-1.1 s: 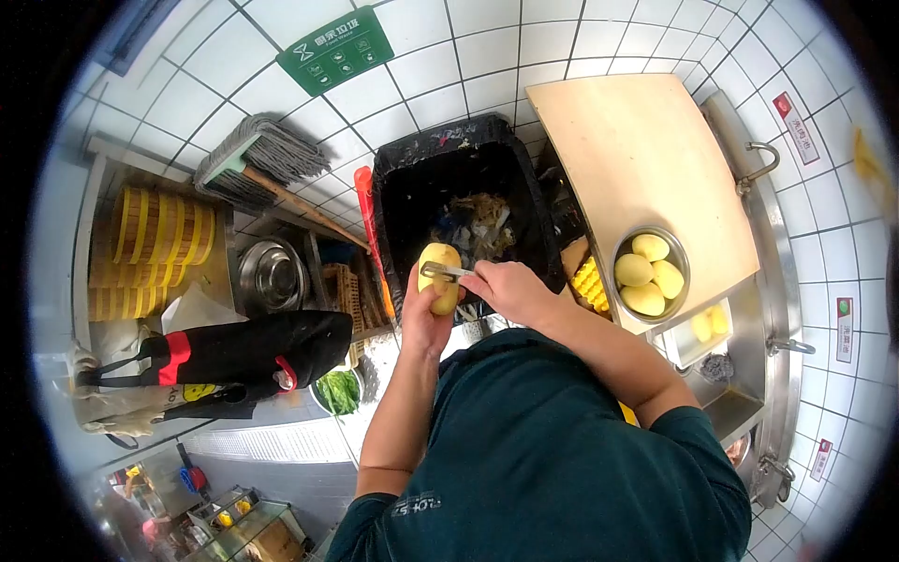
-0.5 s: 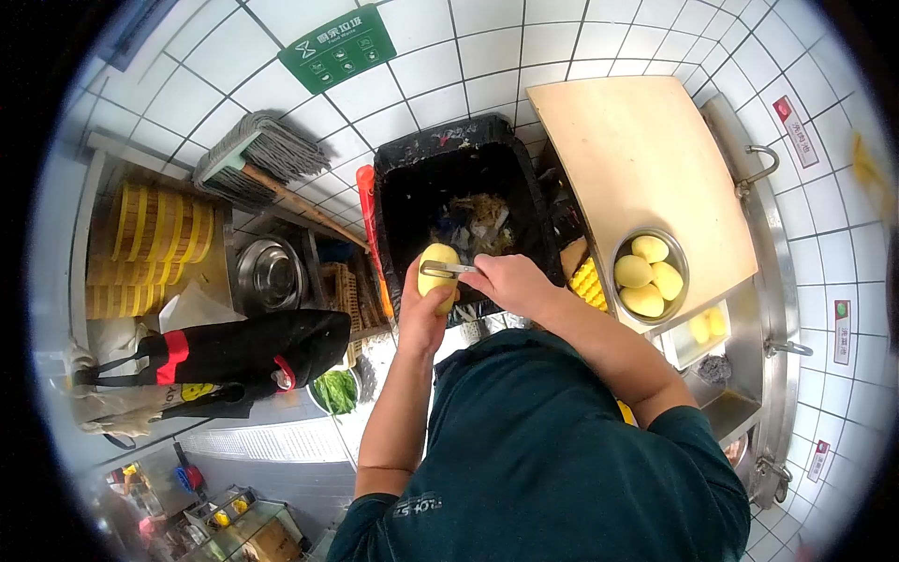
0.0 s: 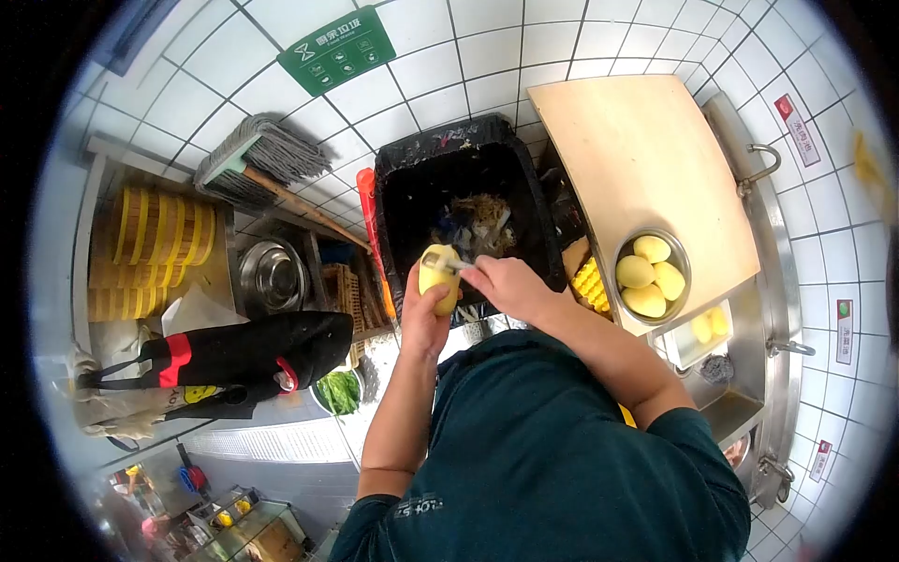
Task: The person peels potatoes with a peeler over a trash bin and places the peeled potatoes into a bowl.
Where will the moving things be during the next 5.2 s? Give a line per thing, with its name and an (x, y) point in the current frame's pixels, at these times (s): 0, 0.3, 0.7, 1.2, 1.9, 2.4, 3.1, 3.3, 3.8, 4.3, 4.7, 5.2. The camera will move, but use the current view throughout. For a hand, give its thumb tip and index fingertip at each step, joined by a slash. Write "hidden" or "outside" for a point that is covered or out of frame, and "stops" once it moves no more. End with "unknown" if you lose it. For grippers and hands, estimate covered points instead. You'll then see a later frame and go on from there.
peeled yellow potato: (440, 278) (436, 276) (440, 279) (439, 279) (437, 274) (440, 275) (437, 265) (434, 259) (434, 269) (444, 266) (430, 268) (436, 269)
metal vegetable peeler: (452, 264) (481, 239) (478, 244) (484, 237) (483, 229) (474, 245) (487, 236) (487, 239) (487, 234) (453, 260) (470, 231) (471, 243)
left hand: (445, 289)/(433, 254) (436, 288)/(428, 251) (432, 288)/(435, 253) (429, 273)/(439, 255) (420, 267)/(434, 255) (417, 264)/(447, 259) (414, 256)/(443, 250) (414, 255)/(437, 245) (460, 285)/(437, 254) (464, 275)/(435, 251) (445, 276)/(417, 254) (441, 282)/(423, 255)
right hand: (464, 273)/(482, 280) (489, 250)/(502, 269) (490, 247)/(504, 260) (489, 240)/(505, 255) (494, 238)/(504, 255) (488, 254)/(502, 266) (499, 245)/(512, 262) (497, 249)/(513, 265) (500, 247)/(514, 261) (468, 268)/(488, 275) (485, 235)/(496, 256) (478, 250)/(502, 258)

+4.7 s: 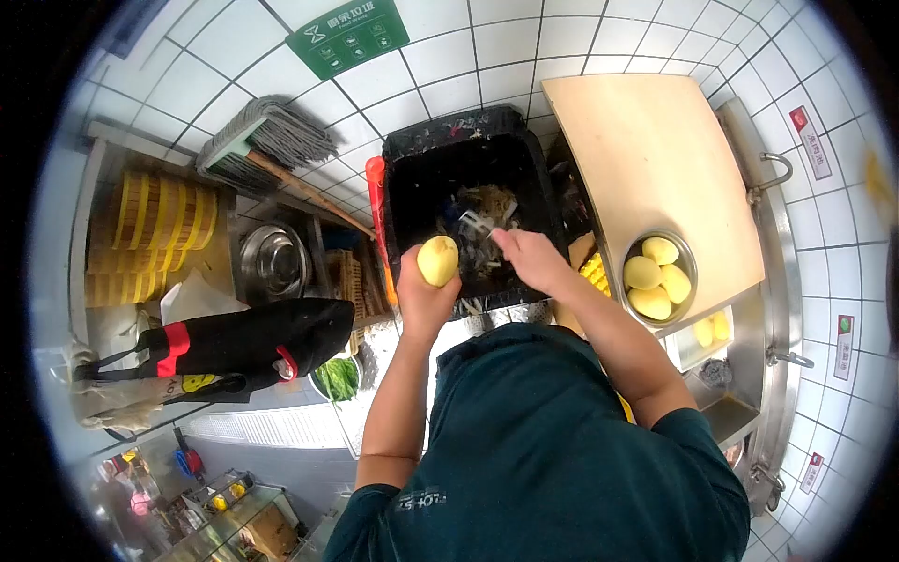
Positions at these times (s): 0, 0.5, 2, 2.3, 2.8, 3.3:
metal vegetable peeler: (480, 225) (480, 237) (483, 234) (456, 256) (455, 268) (475, 244)
right hand: (496, 230)/(505, 251) (488, 245)/(511, 254) (495, 242)/(506, 261) (474, 264)/(490, 273) (470, 278)/(493, 279) (490, 253)/(501, 268)

